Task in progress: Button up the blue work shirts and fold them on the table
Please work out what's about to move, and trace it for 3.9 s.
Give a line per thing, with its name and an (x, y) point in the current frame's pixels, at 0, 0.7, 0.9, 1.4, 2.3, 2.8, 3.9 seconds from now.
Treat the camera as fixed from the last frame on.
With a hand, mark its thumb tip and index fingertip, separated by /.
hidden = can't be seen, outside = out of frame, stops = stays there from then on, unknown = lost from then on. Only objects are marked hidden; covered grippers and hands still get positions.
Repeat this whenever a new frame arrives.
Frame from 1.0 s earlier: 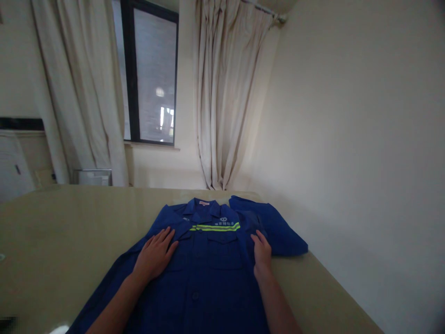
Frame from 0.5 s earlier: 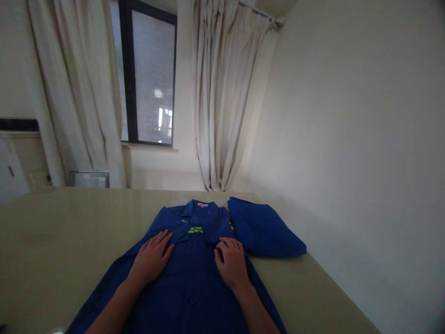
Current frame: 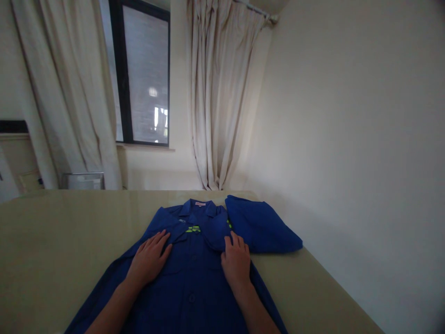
blue work shirt with reflective stripe: (191, 273) (191, 272) (187, 268) (185, 263) (183, 284) (177, 296) (176, 273)
left hand: (170, 246)/(169, 234) (194, 238)/(197, 233) (218, 222)/(216, 214) (227, 211)/(224, 206) unknown
right hand: (229, 250)/(225, 239) (227, 254)/(219, 246) (227, 256)/(218, 247) (234, 251)/(225, 238) (225, 242)/(226, 237) (223, 253)/(223, 252) (204, 231)/(210, 221)

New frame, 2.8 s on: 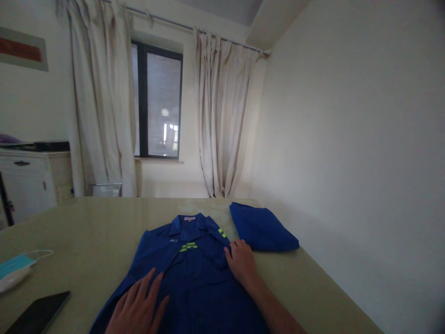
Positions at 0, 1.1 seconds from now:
blue work shirt with reflective stripe: (189, 281) (187, 266)
left hand: (162, 306)/(161, 282) (170, 243)/(164, 233)
right hand: (227, 248)/(227, 249) (211, 232)/(216, 224)

